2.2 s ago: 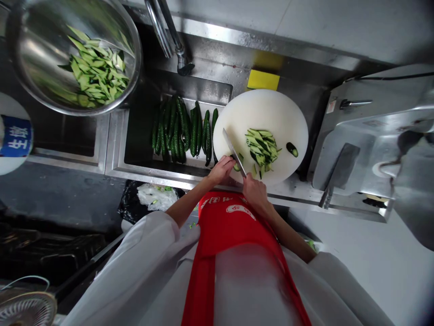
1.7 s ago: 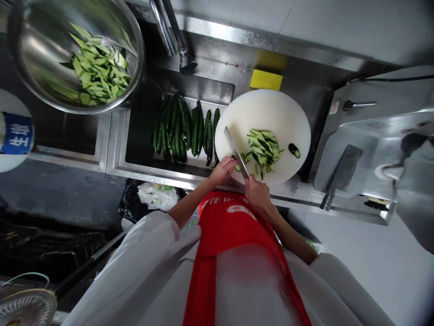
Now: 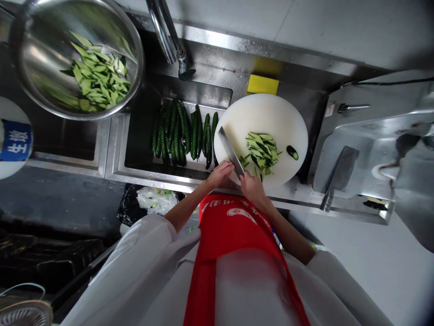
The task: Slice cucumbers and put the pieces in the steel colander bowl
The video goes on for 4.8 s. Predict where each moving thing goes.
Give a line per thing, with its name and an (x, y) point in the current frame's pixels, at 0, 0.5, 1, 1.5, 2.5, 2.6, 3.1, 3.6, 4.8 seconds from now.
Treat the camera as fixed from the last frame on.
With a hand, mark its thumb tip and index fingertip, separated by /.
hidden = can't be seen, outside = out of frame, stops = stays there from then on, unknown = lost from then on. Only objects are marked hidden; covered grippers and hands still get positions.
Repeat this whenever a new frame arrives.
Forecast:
steel cleaver with black handle: (231, 152) (229, 161) (256, 172) (236, 168) (243, 160) (241, 161) (239, 158) (236, 157) (233, 160)
short cucumber chunk: (292, 152) (299, 153) (288, 133) (268, 147) (240, 167) (238, 168) stops
left hand: (234, 170)/(237, 168) (300, 151)/(303, 152) (300, 137)/(294, 131) (206, 164)/(200, 161) (241, 171)/(244, 171) (241, 172)/(244, 170) (240, 173)/(244, 170) (239, 174)/(242, 171) (236, 176)/(242, 174)
right hand: (242, 176)/(244, 177) (248, 189)/(249, 189) (262, 186)/(261, 187) (252, 188)/(253, 188) (252, 187)/(252, 186) (253, 189)/(253, 187) (252, 186)/(252, 185) (250, 182)/(251, 182) (248, 183)/(249, 183)

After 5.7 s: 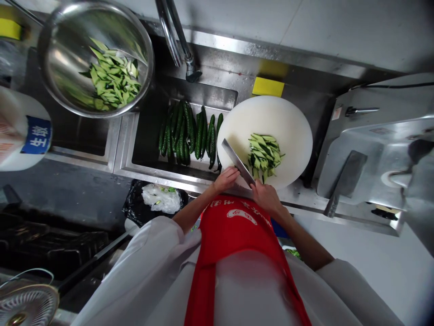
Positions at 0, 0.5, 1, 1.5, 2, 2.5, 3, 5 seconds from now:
steel cleaver with black handle: (238, 163) (242, 156) (272, 172) (307, 184) (294, 171) (280, 167) (253, 139) (298, 176)
pile of cucumber slices: (264, 155) (264, 155) (265, 151) (264, 156) (263, 151) (266, 148) (238, 122) (107, 78)
small handful of cucumber slices: hidden hidden hidden hidden hidden hidden (277, 145) (261, 154)
left hand: (235, 177)/(241, 175) (233, 170)/(233, 163) (274, 191)/(289, 171) (261, 177)/(266, 154) (281, 174)/(273, 150) (286, 173)/(286, 155) (266, 149)/(266, 127) (269, 156)/(274, 150)
right hand: (251, 185)/(252, 186) (264, 182)/(268, 181) (284, 192)/(288, 188) (326, 213)/(325, 210) (290, 189)/(290, 195) (272, 184)/(270, 188) (248, 170)/(250, 174) (295, 193)/(297, 199)

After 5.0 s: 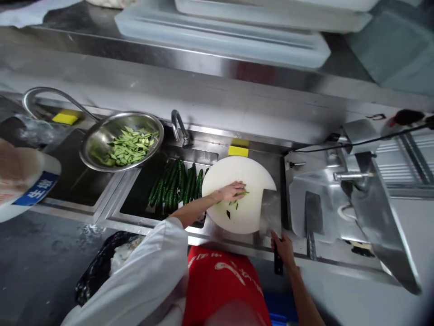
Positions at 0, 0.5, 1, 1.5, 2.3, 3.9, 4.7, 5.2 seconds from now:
steel cleaver with black handle: (271, 215) (243, 205) (188, 182) (210, 188) (238, 196) (244, 197) (236, 195) (249, 195)
small handful of cucumber slices: (237, 197) (236, 196) (178, 172) (104, 140) hidden hidden hidden hidden
long green cucumber: hidden hidden hidden hidden (185, 173) (196, 174) (191, 158) (218, 183)
left hand: (243, 197)/(247, 193) (238, 202)/(231, 189) (188, 178)/(185, 167) (106, 124)/(101, 122) (186, 172)/(185, 170) (198, 174)/(195, 170) (195, 149)/(196, 148) (222, 188)/(226, 182)
right hand: (271, 231)/(276, 239) (244, 222)/(247, 227) (192, 200)/(196, 203) unknown

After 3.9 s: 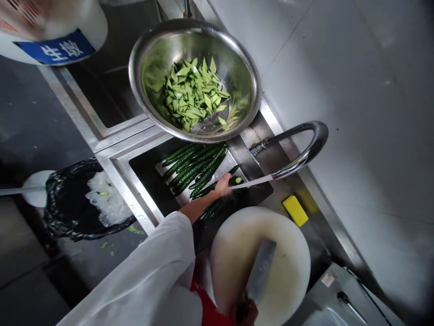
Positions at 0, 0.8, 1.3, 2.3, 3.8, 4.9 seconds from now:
steel cleaver with black handle: (260, 272) (258, 274) (274, 300) outside (252, 316) (251, 312)
long green cucumber: (229, 183) (247, 177) (257, 257) (248, 269) (247, 264) (253, 269)
left hand: (233, 185)/(232, 178) (264, 173)/(264, 169) (258, 271)/(267, 264) (259, 295)/(262, 286) (247, 272)/(250, 265) (247, 270)/(249, 265)
right hand: (233, 298)/(241, 284) (238, 307)/(246, 293) outside outside outside outside

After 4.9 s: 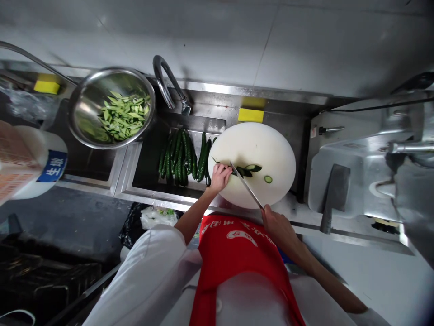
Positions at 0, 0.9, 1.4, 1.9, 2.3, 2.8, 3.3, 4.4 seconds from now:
steel cleaver with black handle: (248, 187) (236, 181) (264, 210) (320, 217) (290, 196) (283, 194) (275, 197) (287, 213)
long green cucumber: (237, 169) (237, 169) (246, 177) stops
round cucumber end: (268, 179) (268, 179) (268, 179) (268, 181) (174, 245) hidden hidden hidden
diagonally cut cucumber piece: hidden hidden (233, 173) (233, 173) (233, 173) (233, 173) (233, 173) (233, 192)
round white cutting board: (252, 165) (252, 165) (252, 165) (252, 165) (252, 165) (252, 165) (243, 167) (257, 182)
left hand: (231, 172)/(233, 170) (223, 170)/(226, 168) (219, 168)/(224, 162) (268, 189)/(274, 186) (182, 241)/(178, 237) (157, 206)/(157, 201) (256, 127)/(251, 123) (236, 195)/(231, 189)
right hand: (263, 214)/(264, 217) (250, 203)/(251, 205) (280, 239)/(280, 243) (320, 249)/(314, 250) (298, 223)/(296, 225) (289, 216)/(289, 218) (277, 225)/(273, 224) (295, 240)/(291, 241)

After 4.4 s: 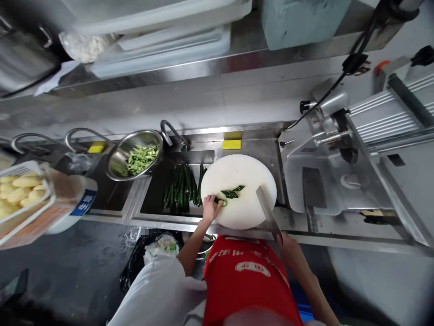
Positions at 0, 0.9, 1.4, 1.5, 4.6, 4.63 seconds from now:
steel cleaver with black handle: (268, 212) (236, 214) (232, 208) (231, 208) hidden hidden
diagonally cut cucumber piece: (220, 201) (197, 225) (218, 206) (216, 207) hidden hidden
left hand: (222, 202)/(218, 199) (202, 221)/(199, 219) (219, 212)/(224, 210) (217, 213)/(220, 212) (173, 259)/(168, 258) (174, 261)/(168, 261)
right hand: (278, 236)/(278, 241) (254, 229)/(257, 233) (247, 225)/(250, 227) (246, 226)/(249, 228) unknown

